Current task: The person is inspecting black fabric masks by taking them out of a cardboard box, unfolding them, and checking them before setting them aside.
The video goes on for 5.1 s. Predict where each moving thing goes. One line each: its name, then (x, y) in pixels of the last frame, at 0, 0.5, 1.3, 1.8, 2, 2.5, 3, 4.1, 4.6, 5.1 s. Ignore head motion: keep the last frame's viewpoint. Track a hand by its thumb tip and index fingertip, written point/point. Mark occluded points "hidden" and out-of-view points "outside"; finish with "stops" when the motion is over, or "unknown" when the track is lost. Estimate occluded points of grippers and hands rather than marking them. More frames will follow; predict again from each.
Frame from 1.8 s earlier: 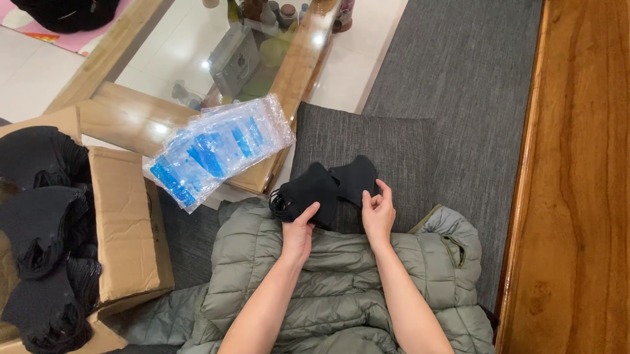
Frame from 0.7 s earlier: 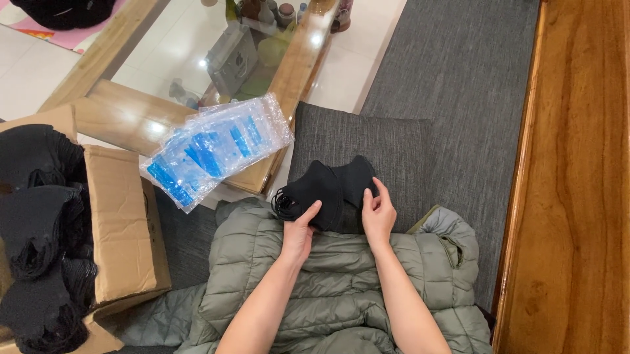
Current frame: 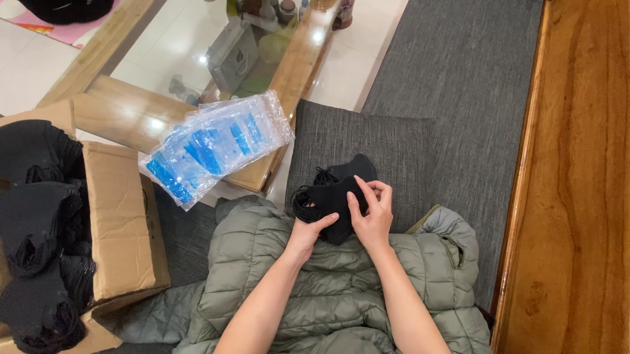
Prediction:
stack of black fabric masks: (328, 205) (315, 205) (296, 191) (298, 192) (301, 192) (305, 191) (316, 199) (307, 200) (294, 190) (303, 192)
black fabric mask: hidden (337, 194) (354, 173) (354, 179) (354, 178) (355, 178) (358, 176) (358, 176) hidden hidden
black fabric mask: hidden hidden hidden hidden hidden hidden hidden (328, 192) (352, 180) (355, 177)
left hand: (343, 217)/(322, 193) (338, 210)/(321, 192) (313, 198)/(291, 188) (313, 199)/(291, 187) (318, 199)/(296, 185) (319, 196)/(299, 183) (330, 203)/(310, 188) (335, 205)/(316, 190) (308, 200)/(288, 192) (318, 198)/(298, 185)
right hand: (351, 193)/(356, 179) (343, 198)/(347, 195) (366, 193)/(367, 193) (367, 197)/(378, 185) (364, 198)/(371, 184) (364, 198)/(369, 184) (365, 191)/(366, 181) (338, 205)/(338, 202) (367, 197)/(366, 196) (364, 199)/(372, 185)

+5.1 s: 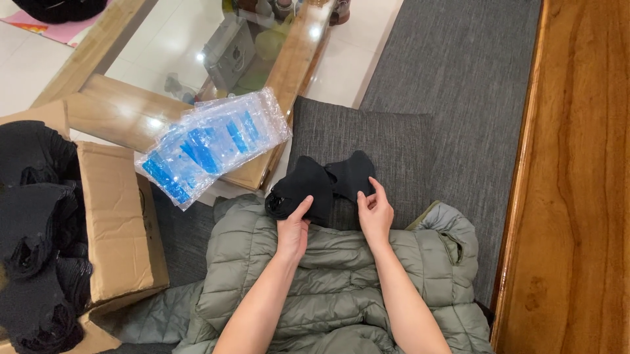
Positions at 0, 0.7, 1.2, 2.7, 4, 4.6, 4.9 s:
stack of black fabric masks: (300, 190) (305, 189) (326, 205) (295, 189) (328, 206) (305, 197) (311, 200)
left hand: (315, 196)/(296, 183) (317, 195)/(298, 183) (339, 212)/(319, 192) (312, 196)/(291, 182) (344, 215)/(326, 192) (329, 196)/(311, 183) (334, 203)/(313, 188)
right hand: (362, 196)/(370, 182) (361, 195)/(370, 181) (346, 197)/(352, 179) (366, 192)/(373, 185) (348, 194)/(357, 173) (332, 206)/(338, 199) (346, 198)/(349, 192)

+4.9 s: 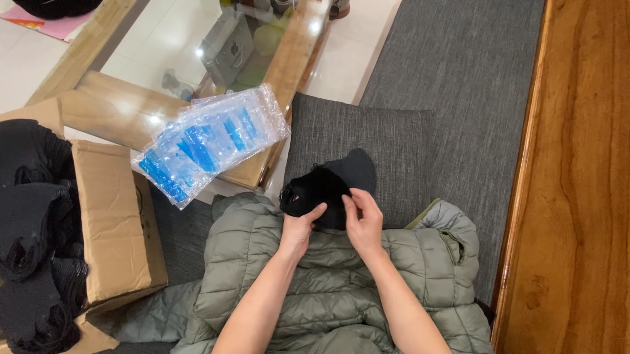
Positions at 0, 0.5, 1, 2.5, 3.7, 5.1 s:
stack of black fabric masks: (310, 199) (296, 187) (300, 189) (305, 196) (296, 190) (328, 204)
black fabric mask: (329, 185) (350, 174) (351, 173) (355, 172) hidden hidden
black fabric mask: hidden hidden hidden (323, 185) (351, 174) (356, 168)
left hand: (333, 202)/(312, 186) (312, 192)/(291, 180) (316, 196)/(295, 181) (330, 198)/(311, 183) (308, 194)/(288, 182) (343, 209)/(323, 189)
right hand: (345, 197)/(348, 190) (364, 191)/(367, 186) (364, 191)/(370, 177) (334, 203)/(335, 199) (364, 190)/(371, 181) (346, 195)/(353, 177)

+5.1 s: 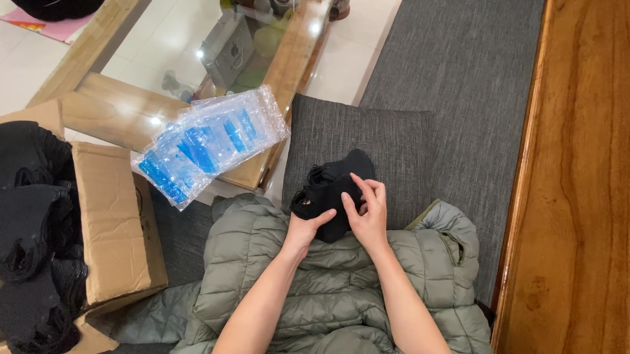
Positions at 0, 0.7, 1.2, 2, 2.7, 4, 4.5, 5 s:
stack of black fabric masks: (327, 205) (311, 199) (289, 189) (307, 191) (313, 192) (321, 201) (309, 201) (294, 193)
black fabric mask: hidden (328, 185) (348, 177) (353, 174) (356, 174) (357, 170) (357, 170) hidden
black fabric mask: hidden hidden hidden hidden hidden hidden (327, 183) (349, 176)
left hand: (342, 209)/(322, 190) (336, 205)/(315, 189) (302, 194)/(284, 186) (320, 200)/(297, 187) (328, 198)/(304, 186) (339, 208)/(318, 189) (333, 199)/(312, 183) (305, 200)/(284, 201)
right hand: (345, 195)/(352, 177) (341, 199)/(343, 192) (364, 189)/(362, 188) (364, 190)/(373, 187) (364, 190)/(375, 183) (342, 197)/(347, 195) (338, 201)/(335, 198) (361, 192)/(364, 187)

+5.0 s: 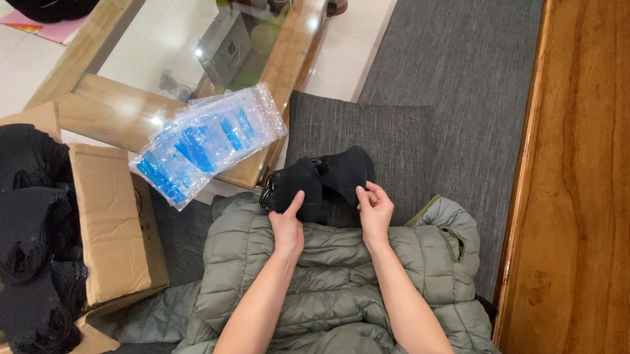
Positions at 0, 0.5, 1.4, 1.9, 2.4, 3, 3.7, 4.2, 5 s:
stack of black fabric masks: (293, 191) (293, 193) (298, 203) (314, 174) (324, 182) (317, 186) (280, 172) (299, 173) (309, 179)
black fabric mask: (348, 173) (353, 168) (349, 173) (357, 171) (359, 164) (359, 164) hidden hidden hidden
black fabric mask: hidden hidden hidden hidden hidden (334, 177) (346, 174) (348, 172) (353, 173)
left hand: (303, 198)/(283, 200) (302, 196)/(283, 202) (304, 208)/(285, 205) (327, 175)/(312, 174) (339, 187)/(319, 174) (340, 192)/(321, 177) (296, 180)/(277, 178) (311, 182)/(292, 179) (318, 181)/(298, 185)
right hand: (360, 189)/(363, 184) (375, 181)/(378, 177) (367, 187)/(369, 187) (368, 187)/(376, 184) (354, 190)/(356, 175) (349, 194)/(350, 189) (364, 186)/(364, 185) (366, 187)/(372, 176) (362, 188)/(363, 178)

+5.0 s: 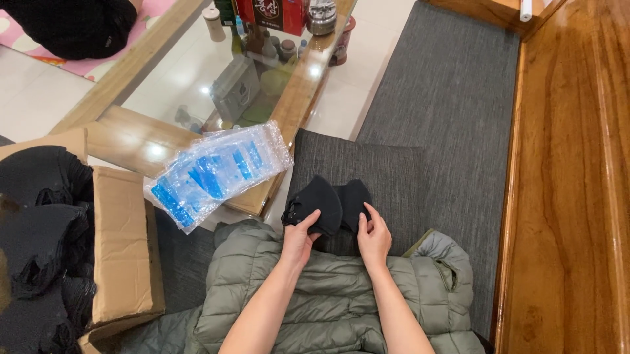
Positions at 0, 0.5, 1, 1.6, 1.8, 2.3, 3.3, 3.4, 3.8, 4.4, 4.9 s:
stack of black fabric masks: (314, 206) (328, 213) (328, 215) (322, 219) (297, 201) (294, 201) (310, 202) (311, 202) (317, 205) (327, 214) (323, 213)
black fabric mask: hidden hidden hidden (338, 209) (346, 203) (349, 204) (354, 202) (354, 201) (357, 201) (360, 196) (360, 196)
left hand: (323, 207)/(302, 212) (340, 219)/(316, 214) (340, 222)/(322, 211) (336, 222)/(322, 210) (313, 210)/(298, 204) (310, 208)/(288, 202) (318, 206)/(305, 201) (319, 207)/(306, 202) (328, 209)/(308, 204) (339, 218)/(326, 210) (344, 226)/(333, 213)
right hand: (362, 217)/(364, 207) (361, 217)/(360, 205) (354, 222)/(357, 207) (359, 224)/(360, 219) (363, 218)/(362, 216) (366, 217)/(369, 217) (361, 218)/(370, 209) (361, 218)/(370, 209) (362, 217)/(371, 209) (355, 220)/(355, 209) (351, 225)/(351, 219)

